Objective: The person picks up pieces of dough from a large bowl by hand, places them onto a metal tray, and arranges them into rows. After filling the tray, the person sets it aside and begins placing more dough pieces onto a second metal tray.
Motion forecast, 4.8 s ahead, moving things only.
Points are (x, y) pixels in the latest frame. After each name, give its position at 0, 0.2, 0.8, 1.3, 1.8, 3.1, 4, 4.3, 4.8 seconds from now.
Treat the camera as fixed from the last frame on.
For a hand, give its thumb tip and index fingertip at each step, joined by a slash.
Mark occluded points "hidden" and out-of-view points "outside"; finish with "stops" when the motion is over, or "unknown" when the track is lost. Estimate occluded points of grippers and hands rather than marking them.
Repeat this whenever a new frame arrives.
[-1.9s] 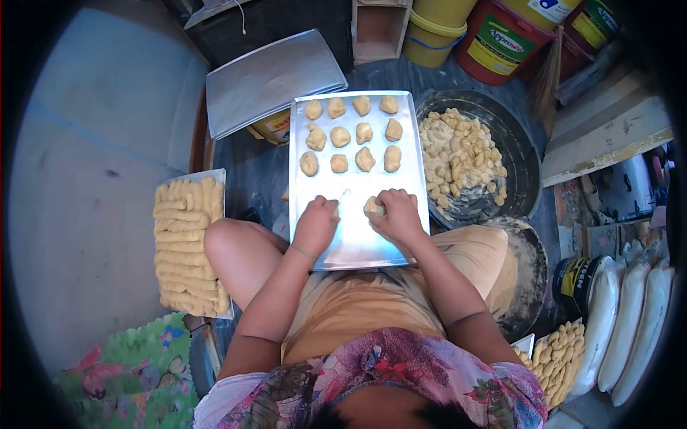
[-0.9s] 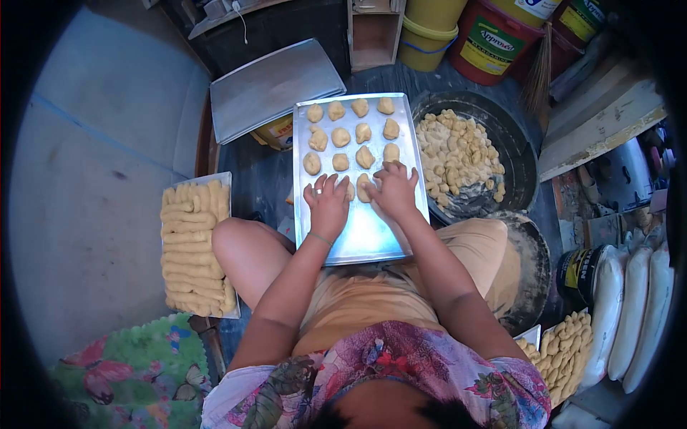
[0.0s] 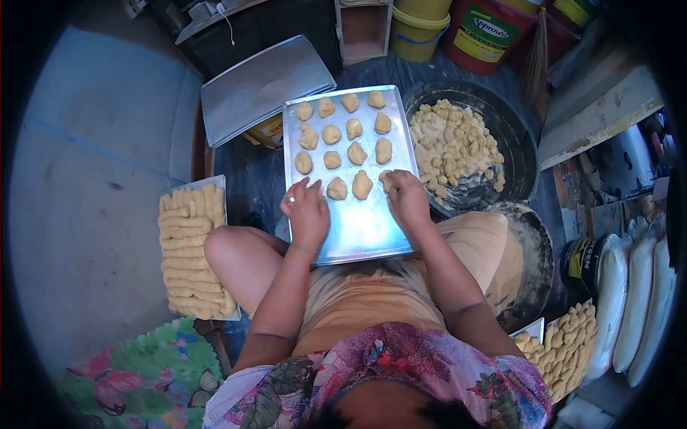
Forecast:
left hand: (324, 199)/(319, 182) (313, 204)/(312, 188) (318, 202)/(317, 188) (339, 201)/(333, 184) (336, 169)/(331, 152) (365, 189)/(362, 178) (410, 224)/(411, 204) stops
right hand: (391, 190)/(387, 177) (391, 193)/(385, 182) (356, 199)/(354, 173) (377, 200)/(380, 177) (361, 165)/(353, 145) (383, 166)/(384, 141) (419, 170)/(422, 161) (416, 170)/(416, 159) (416, 162)/(415, 153)

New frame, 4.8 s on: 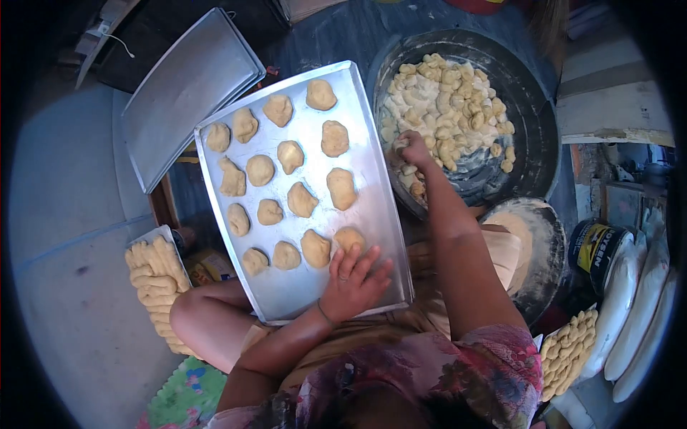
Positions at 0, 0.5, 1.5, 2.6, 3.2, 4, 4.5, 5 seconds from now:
pointed dough piece: hidden hidden hidden (429, 161) (372, 238) (303, 322) hidden hidden
plump dough piece: hidden (456, 152) hidden (433, 137) (447, 145) (294, 303) (300, 302) (303, 305)
oval dough piece: hidden (461, 128) hidden hidden hidden (319, 306) (328, 298) (328, 296)
thick dough piece: hidden (484, 155) hidden (548, 140) (475, 195) (398, 294) (344, 348) (341, 352)
left hand: (384, 281)/(387, 262) (422, 262)/(422, 232) (444, 101)/(447, 100) (437, 127)/(429, 121) (459, 160)/(444, 137) (308, 309)/(299, 292) (297, 309)/(295, 291) (310, 314)/(295, 292)
right hand: (400, 147)/(399, 134) (494, 135)/(473, 123) (468, 142)/(486, 114) (548, 137)/(546, 129) (486, 183)/(493, 159) (340, 313)/(341, 297) (330, 314)/(322, 299) (327, 312)/(328, 302)

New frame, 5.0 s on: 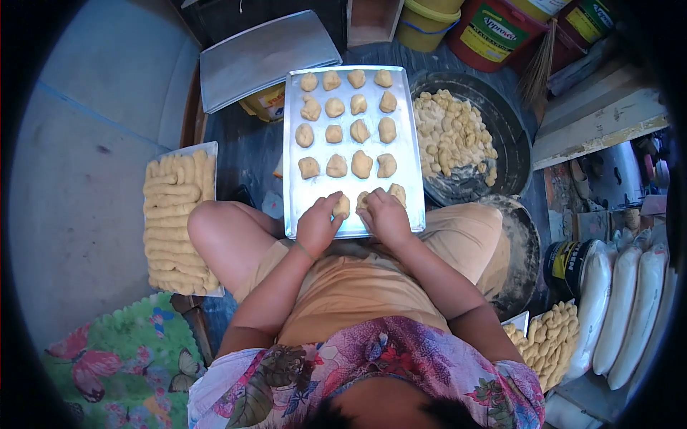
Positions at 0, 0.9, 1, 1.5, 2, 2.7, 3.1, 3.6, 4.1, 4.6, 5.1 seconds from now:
left hand: (344, 217)/(338, 193) (318, 211)/(318, 191) (318, 208)/(317, 189) (328, 208)/(328, 191) (338, 211)/(340, 199) (335, 213)/(337, 200) (360, 220)/(359, 203) (363, 219)/(360, 205) (286, 155)/(277, 139) (206, 105)/(210, 113) (181, 115)/(187, 116)
right hand: (362, 213)/(365, 204) (378, 182)/(376, 167) (384, 174)/(384, 157) (385, 172)/(389, 154) (386, 169)/(390, 155) (390, 197)/(395, 185) (396, 208)/(396, 187) (399, 193)/(399, 176) (390, 182)/(389, 153) (323, 203)/(308, 182) (320, 189)/(309, 163)

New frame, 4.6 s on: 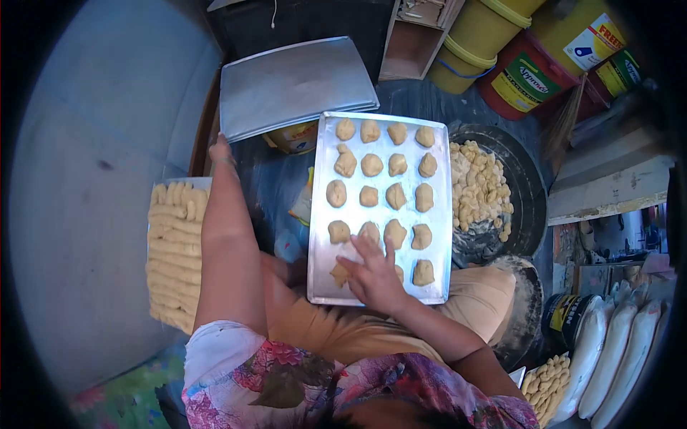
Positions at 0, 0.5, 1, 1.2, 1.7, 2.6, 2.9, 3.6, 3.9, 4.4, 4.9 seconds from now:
empty metal baking tray: (295, 84) (290, 90) (169, 65) (139, 52) (355, 193) (263, 284) (263, 280) stops
left hand: (223, 129)/(226, 138) (195, 135)/(201, 136) (75, 129)/(88, 121) unknown
right hand: (354, 277)/(342, 257) (354, 263)/(346, 236) (368, 272)/(371, 237) (402, 262)/(422, 224) (479, 265)/(456, 235) (419, 243)/(428, 225) (420, 242)/(430, 222) (375, 252)/(376, 224) (371, 251)/(367, 228) (346, 245)/(340, 227) (340, 209)/(335, 188)

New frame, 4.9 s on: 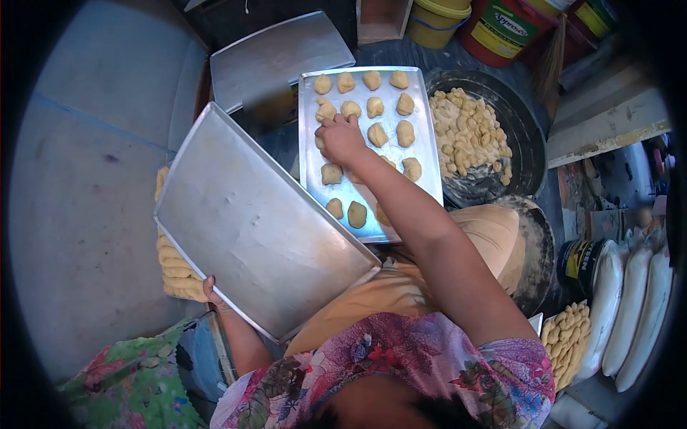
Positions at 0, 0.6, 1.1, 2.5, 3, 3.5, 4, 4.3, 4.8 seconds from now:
empty metal baking tray: (259, 223) (257, 225) (254, 225) (366, 154) (350, 161) (353, 162) (348, 160) stops
left hand: (209, 279)/(220, 253) (210, 278)/(222, 251) (210, 280)/(221, 255) (314, 157)/(301, 146) (304, 166)/(295, 149) (353, 117)/(341, 92) (449, 82)/(442, 72) (447, 85)/(442, 76) (448, 87)/(443, 80)
right hand: (325, 153)/(318, 135) (366, 228)/(356, 208) (408, 222)/(404, 189) (429, 190)/(443, 166) (418, 114)/(470, 70) (426, 103)/(439, 86) (464, 162)/(476, 165) (425, 151)/(440, 141) (418, 138)/(427, 133)

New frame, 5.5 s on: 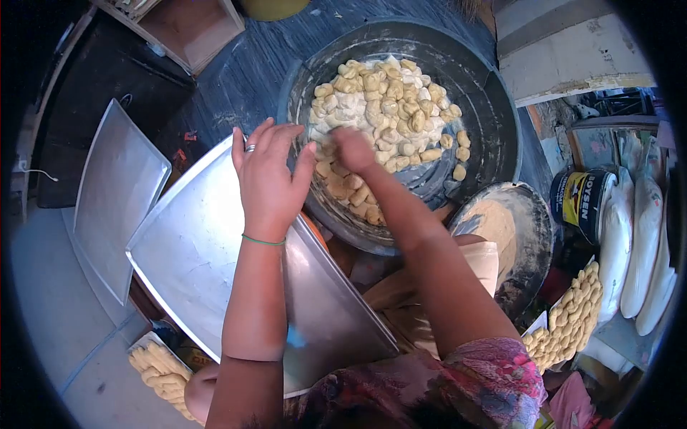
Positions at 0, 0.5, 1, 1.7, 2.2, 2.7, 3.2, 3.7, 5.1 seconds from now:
right hand: (341, 150)/(337, 135) (351, 187)/(344, 169) (365, 153)/(386, 135) (349, 187)/(360, 166) (348, 176)/(361, 152) (400, 163)/(409, 153) (398, 165)/(417, 157) (360, 181)/(361, 159) (371, 198)/(374, 179)

